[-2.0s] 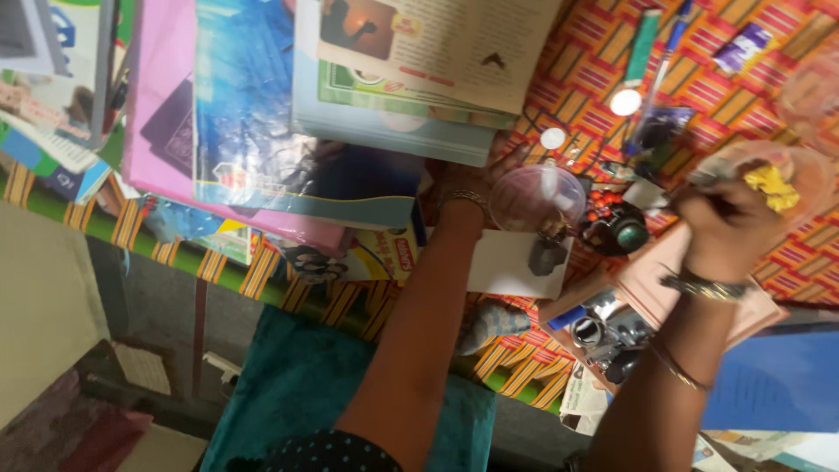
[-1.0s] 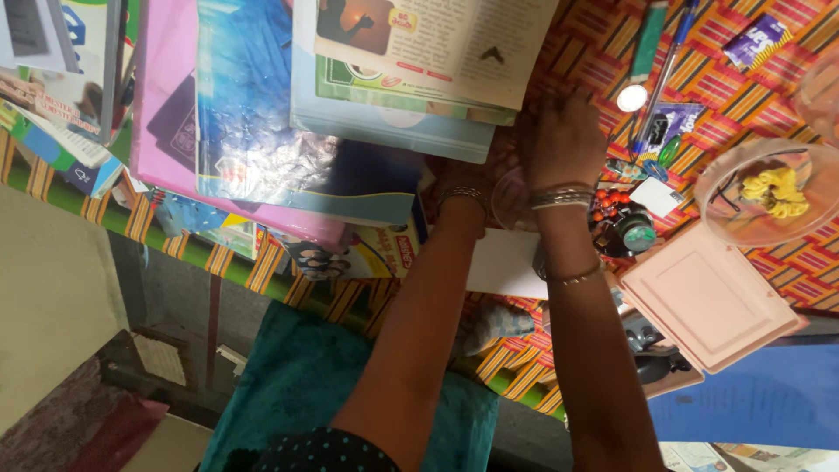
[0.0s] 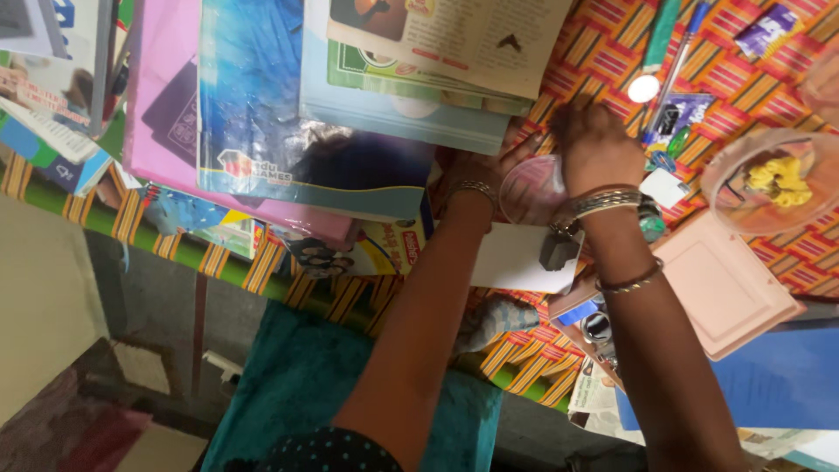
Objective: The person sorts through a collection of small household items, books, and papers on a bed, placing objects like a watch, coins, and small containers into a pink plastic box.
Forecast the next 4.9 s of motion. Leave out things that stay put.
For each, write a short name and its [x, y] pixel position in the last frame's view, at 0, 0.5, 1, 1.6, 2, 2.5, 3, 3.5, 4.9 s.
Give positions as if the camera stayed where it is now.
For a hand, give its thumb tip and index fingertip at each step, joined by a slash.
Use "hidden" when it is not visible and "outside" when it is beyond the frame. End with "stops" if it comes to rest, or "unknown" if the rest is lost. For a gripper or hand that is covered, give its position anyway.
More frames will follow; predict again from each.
small clear round plastic lid: [539, 191] [539, 191] [538, 186] [513, 190] [501, 192] stops
bunch of safety pins: hidden hidden hidden hidden [681, 214] [621, 251] [567, 284] [533, 282] [622, 190]
white oval hair clip: [576, 177] [576, 177] [576, 177] [517, 128] stops
left hand: [495, 223]/[539, 125] [514, 206]/[541, 163] [506, 186]/[498, 169] [505, 178]/[508, 159] [553, 159]/[557, 148] [621, 143]/[621, 130] [540, 214]/[530, 228] [527, 284]/[526, 272] [591, 106]/[580, 104]
right hand: [571, 120]/[581, 112] [633, 158]/[651, 148] [694, 196]/[709, 179] [569, 155]/[571, 148] [689, 217]/[689, 221] [650, 299]/[638, 298] [570, 287]/[562, 273] [540, 277]/[531, 270] [643, 188]/[645, 165]

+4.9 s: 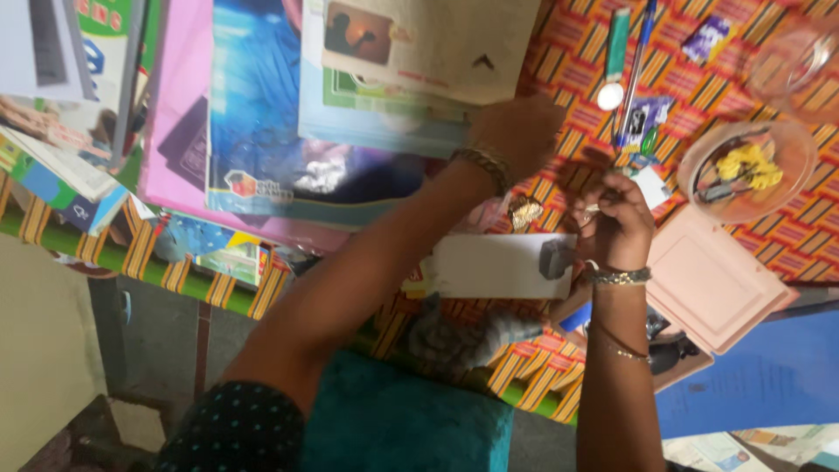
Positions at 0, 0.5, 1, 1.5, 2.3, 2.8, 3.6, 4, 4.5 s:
stack of light blue and paper-covered notebooks: [413, 66] outside outside [304, 19] stops
bunch of safety pins: [594, 207] hidden hidden hidden hidden hidden hidden [483, 308] hidden
left hand: [556, 132]/[546, 131] [466, 35]/[456, 26] outside outside [529, 159]/[535, 152] [469, 220]/[479, 192] [462, 272]/[468, 262] [491, 290]/[493, 279] [502, 260]/[500, 251]
right hand: [613, 203]/[612, 182] [613, 22]/[606, 22] outside outside [623, 191]/[624, 178] [533, 166]/[554, 140] [533, 297]/[540, 284] [491, 323]/[501, 300] [603, 352]/[618, 346]

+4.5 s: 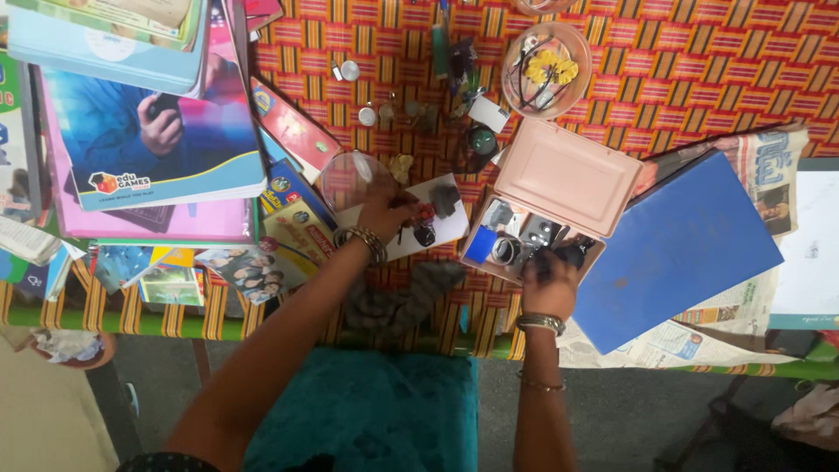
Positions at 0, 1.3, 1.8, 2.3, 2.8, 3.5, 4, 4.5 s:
bunch of safety pins: hidden hidden hidden [392, 220] [403, 198] [437, 135] [419, 117] [399, 179]
left hand: [416, 209]/[415, 203] [385, 100]/[381, 92] [390, 162]/[393, 158] [381, 216]/[389, 201] [391, 187]/[394, 185] [408, 89]/[409, 88] [411, 116]/[411, 104] [383, 169]/[387, 160]
right hand: [531, 263]/[543, 253] [481, 184]/[490, 173] [454, 142]/[459, 136] [401, 220]/[399, 215] [396, 198]/[397, 199] [439, 127]/[441, 125] [424, 119]/[426, 110] [408, 182]/[408, 171]

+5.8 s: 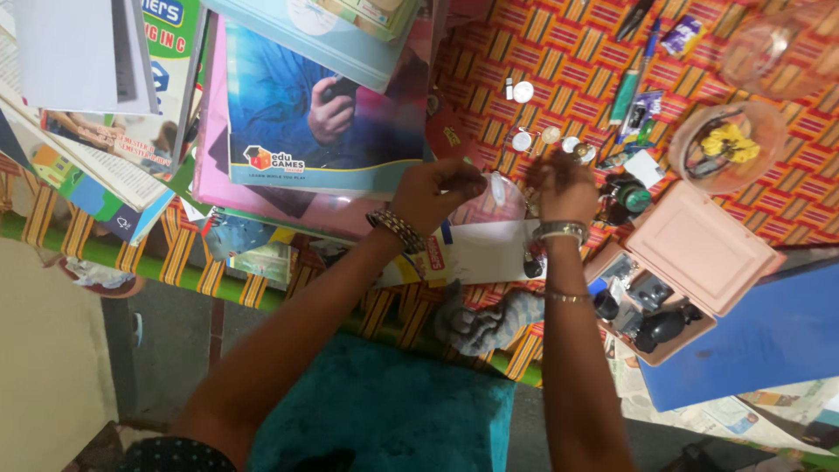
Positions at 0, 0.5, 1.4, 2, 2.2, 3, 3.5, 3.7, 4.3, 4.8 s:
bunch of safety pins: [482, 177] [482, 164] [479, 172] [499, 218] [517, 219] [513, 215] [509, 214] [501, 218] [510, 208] [438, 163]
left hand: [479, 193]/[481, 184] [476, 168]/[478, 158] [474, 179]/[474, 169] [486, 227]/[486, 216] [494, 227]/[493, 213] [499, 226]/[500, 213] [495, 223]/[493, 211] [493, 218]/[490, 205] [493, 211]/[491, 203] [436, 167]/[433, 160]
right hand: [547, 171]/[554, 163] [536, 131]/[550, 133] [523, 153]/[520, 148] [509, 225]/[504, 220] [530, 227]/[525, 225] [524, 223]/[520, 219] [511, 227]/[515, 218] [512, 233]/[517, 225] [532, 207]/[527, 202] [456, 102]/[460, 89]

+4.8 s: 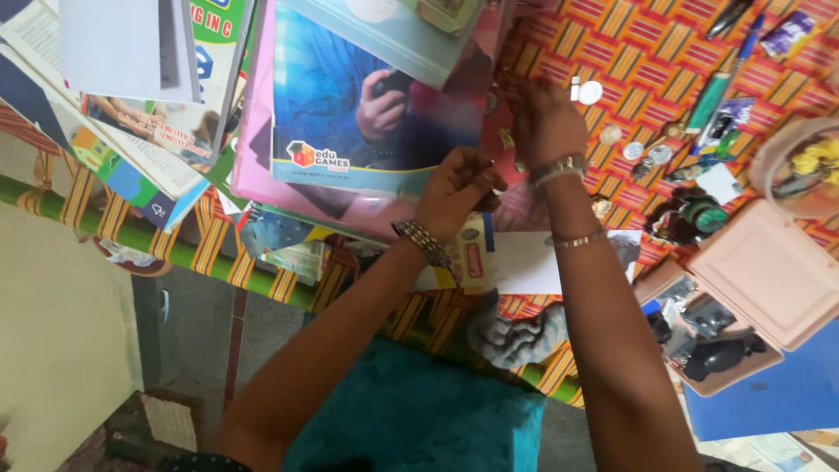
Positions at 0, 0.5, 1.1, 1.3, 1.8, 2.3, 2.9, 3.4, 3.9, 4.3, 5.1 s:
bunch of safety pins: [493, 168] [498, 143] [544, 214] [551, 217] [529, 167] [562, 183] [563, 216] [574, 188] [602, 175] [628, 189] [584, 143]
left hand: [490, 172]/[487, 165] [497, 150]/[493, 139] [538, 213]/[535, 202] [551, 213]/[549, 203] [524, 157]/[520, 149] [558, 181]/[553, 170] [569, 215]/[569, 201] [573, 182]/[569, 173] [601, 169]/[596, 161] [621, 182]/[619, 173] [582, 142]/[579, 133]
right hand: [517, 103]/[523, 89] [555, 123]/[556, 122] [562, 230]/[565, 214] [564, 227]/[565, 215] [591, 154]/[596, 141] [592, 212]/[587, 202] [571, 229]/[569, 220] [671, 149]/[685, 142] [655, 146]/[666, 149] [637, 204]/[633, 193] [637, 140]/[637, 146]

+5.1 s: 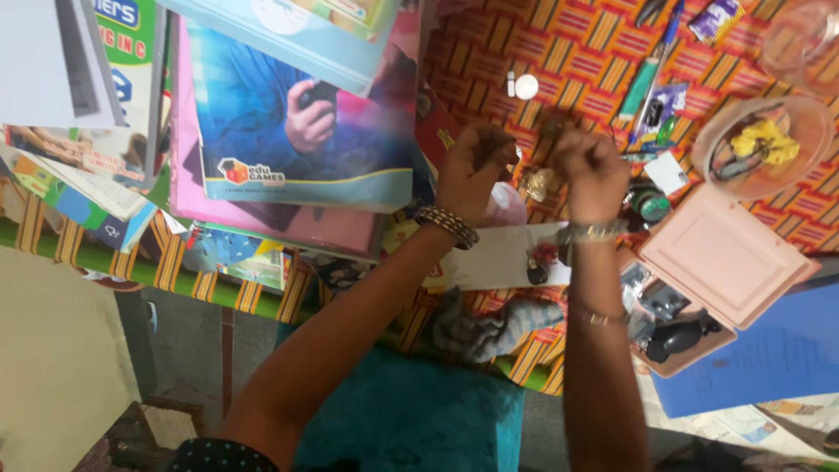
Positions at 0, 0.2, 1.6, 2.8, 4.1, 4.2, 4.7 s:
bunch of safety pins: [513, 149] [501, 127] [465, 262] [507, 373] [732, 116] [714, 115] [763, 108]
left hand: [510, 149]/[507, 140] [499, 127]/[495, 119] [471, 255]/[471, 244] [504, 378]/[498, 381] [523, 253]/[519, 228] [523, 229]/[522, 195] [532, 147]/[519, 90]
right hand: [569, 141]/[569, 147] [600, 18]/outside [469, 278]/[467, 269] [521, 398]/[521, 390] [760, 127]/[775, 101] [742, 149]/[752, 124] [581, 166]/[581, 155]

